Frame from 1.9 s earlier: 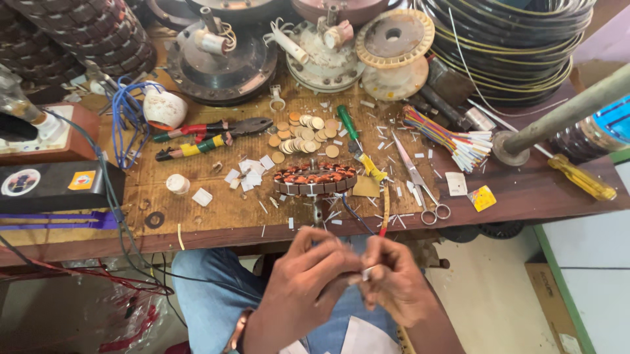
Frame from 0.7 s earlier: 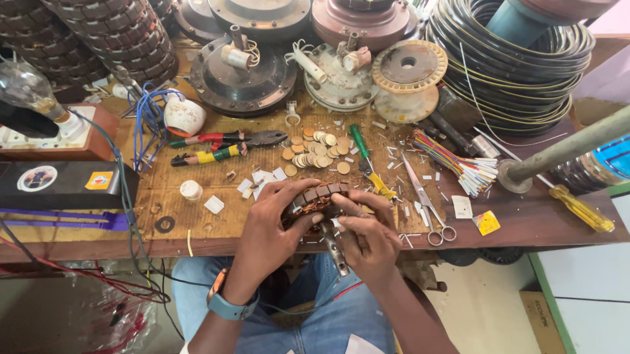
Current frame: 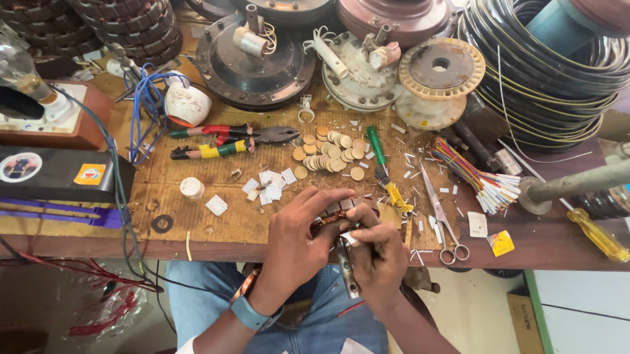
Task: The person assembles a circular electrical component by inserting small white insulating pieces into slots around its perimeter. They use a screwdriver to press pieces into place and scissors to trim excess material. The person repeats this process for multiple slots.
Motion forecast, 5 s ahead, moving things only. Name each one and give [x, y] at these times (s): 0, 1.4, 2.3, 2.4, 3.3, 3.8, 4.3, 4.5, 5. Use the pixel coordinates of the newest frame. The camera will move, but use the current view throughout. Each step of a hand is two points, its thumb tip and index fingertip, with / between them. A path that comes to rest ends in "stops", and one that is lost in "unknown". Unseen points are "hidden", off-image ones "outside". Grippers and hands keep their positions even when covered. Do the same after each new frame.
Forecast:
copper-wound fan stator with shaft and leads: [333, 218] [344, 224] [352, 225] [355, 218] [351, 222] [367, 220] [373, 214] stops
small white insulating piece: [349, 237] [360, 217] [362, 214] [368, 211] [359, 231] [375, 228] [376, 222] [378, 221] [377, 212]
left hand: [343, 222]/[349, 192] [354, 228]/[361, 197] [363, 236]/[367, 193] [364, 231]/[364, 194] [348, 235]/[354, 207] [364, 237]/[363, 213] [366, 237]/[364, 210] [367, 235]/[361, 210] [370, 223]/[359, 209]
right hand: [353, 233]/[359, 233] [372, 223]/[371, 212] [377, 220]/[375, 211] [377, 218]/[377, 208] [372, 235]/[374, 226] [387, 237]/[388, 229] [385, 240]/[384, 223] [386, 237]/[383, 221] [385, 221]/[381, 211]

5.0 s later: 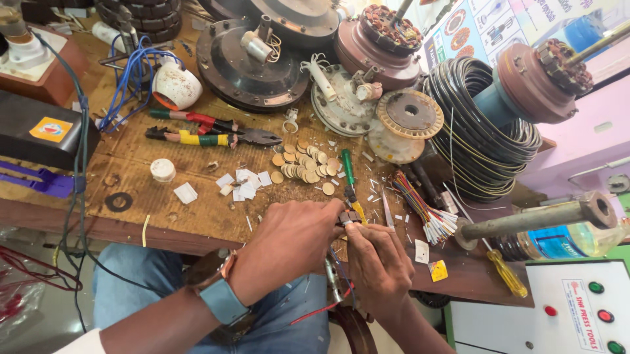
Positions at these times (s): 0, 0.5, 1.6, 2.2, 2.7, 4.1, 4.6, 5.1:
copper-wound fan stator with shaft and leads: [344, 220] [325, 228] [314, 252] [315, 253] [314, 255] [310, 266] [316, 255] [330, 231]
small white insulating piece: [346, 222] [325, 235] [317, 272] [320, 272] [319, 275] hidden hidden hidden
left hand: [337, 234]/[328, 219] [313, 242]/[325, 214] [322, 273]/[305, 241] [324, 274]/[307, 245] [323, 277]/[307, 248] [324, 298]/[309, 267] [319, 271]/[306, 246] [321, 250]/[325, 215]
right hand: [351, 233]/[352, 221] [332, 238]/[345, 212] [322, 272]/[333, 241] [323, 272]/[333, 243] [320, 276]/[332, 246] [323, 290]/[334, 261] [324, 272]/[338, 238] [328, 236]/[344, 215]

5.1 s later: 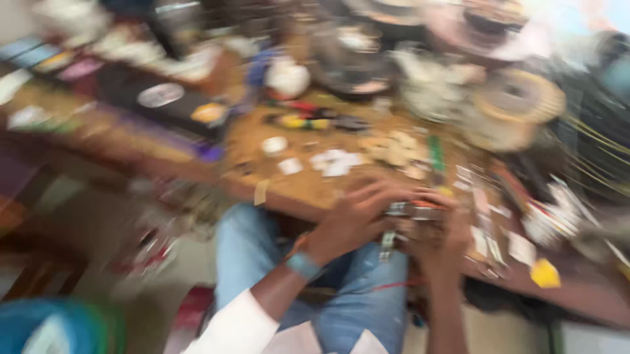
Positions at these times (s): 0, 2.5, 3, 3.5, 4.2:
copper-wound fan stator with shaft and leads: [413, 209] [451, 185] [454, 182] [452, 192] [396, 189]
right hand: [410, 217]/[429, 198] [410, 148]/[433, 116] [418, 152]/[445, 117] [437, 195]/[472, 159] [410, 205]/[415, 180]

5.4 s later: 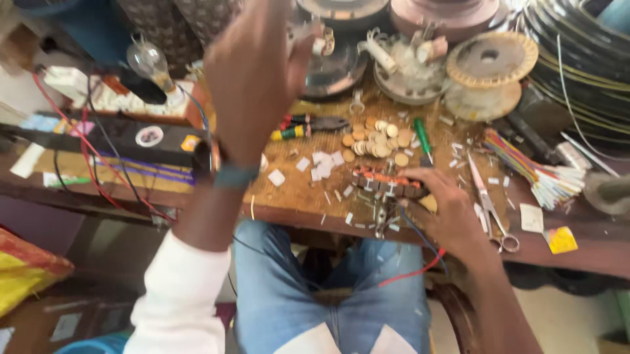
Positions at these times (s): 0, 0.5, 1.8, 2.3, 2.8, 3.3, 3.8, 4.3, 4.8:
steel scissors: [486, 202] [486, 202] [486, 202] [486, 202] [488, 208] [484, 231] [411, 297] [350, 295] [347, 289]
small white insulating piece: hidden hidden [348, 295] [334, 319] [272, 279] [221, 254] [332, 264] [336, 261] [330, 255]
left hand: [299, 50]/[288, 20] [304, 185]/[303, 166] [366, 293]/[364, 293] [353, 316]/[343, 302] [266, 270]/[267, 263] [214, 260]/[215, 238] [325, 274]/[327, 257] [329, 256]/[331, 253] [323, 249]/[325, 249]
right hand: [405, 207]/[406, 175] [402, 207]/[400, 174] [355, 299]/[354, 294] [346, 319]/[349, 308] [498, 248]/[512, 237] [495, 280]/[519, 250] [385, 347]/[388, 323] outside/[335, 326] outside/[336, 324]

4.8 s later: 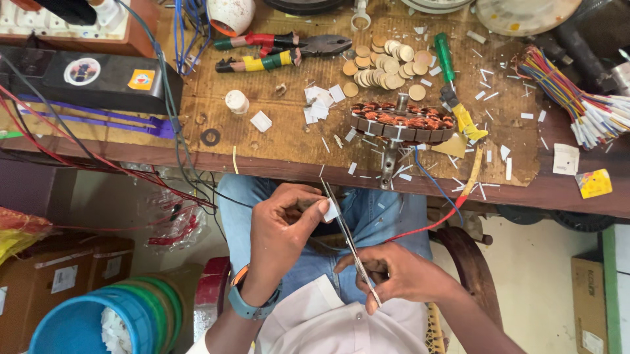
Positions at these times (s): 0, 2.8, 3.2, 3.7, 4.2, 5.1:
steel scissors: [351, 246] [364, 204] [350, 252] [354, 243] [350, 243] [359, 239]
small white insulating piece: [331, 210] [327, 220] [327, 211] [333, 213] [329, 210] [318, 204]
left hand: [323, 205]/[325, 203] [326, 192]/[324, 177] [319, 203]/[320, 200] [325, 205]/[328, 204] [322, 202]/[325, 204] [313, 193]/[317, 195]
right hand: [366, 312]/[338, 276] [332, 242]/[328, 217] [367, 331]/[330, 278] [374, 318]/[340, 274] [365, 313]/[337, 272] [376, 295]/[365, 277]

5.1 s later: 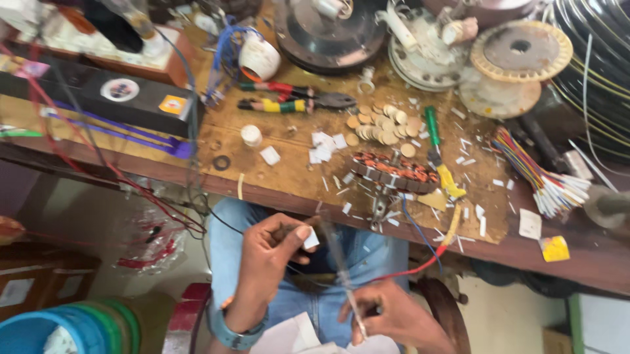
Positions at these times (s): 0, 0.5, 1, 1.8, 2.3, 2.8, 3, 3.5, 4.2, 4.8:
steel scissors: [344, 277] [381, 265] [336, 275] [349, 276] [551, 260] [504, 217] stops
small white insulating piece: [310, 238] [323, 239] [331, 242] [315, 230] [320, 234] [337, 270] [346, 267] [341, 277] [344, 261] [357, 259]
left hand: [306, 226]/[310, 229] [316, 243]/[314, 221] [324, 239]/[323, 233] [309, 226]/[311, 222] [314, 237]/[312, 219] [331, 268]/[330, 268] [334, 268]/[333, 266] [332, 276]/[331, 270] [330, 262]/[331, 258] [344, 265]/[347, 255]
right hand: [355, 338]/[345, 319] [358, 320]/[340, 281] [342, 325]/[321, 301] [358, 324]/[347, 306] [520, 298]/[527, 267] [441, 271]/[431, 246] [358, 282]/[357, 264] [364, 293]/[370, 284] [355, 266]/[360, 257] [364, 259]/[372, 247]

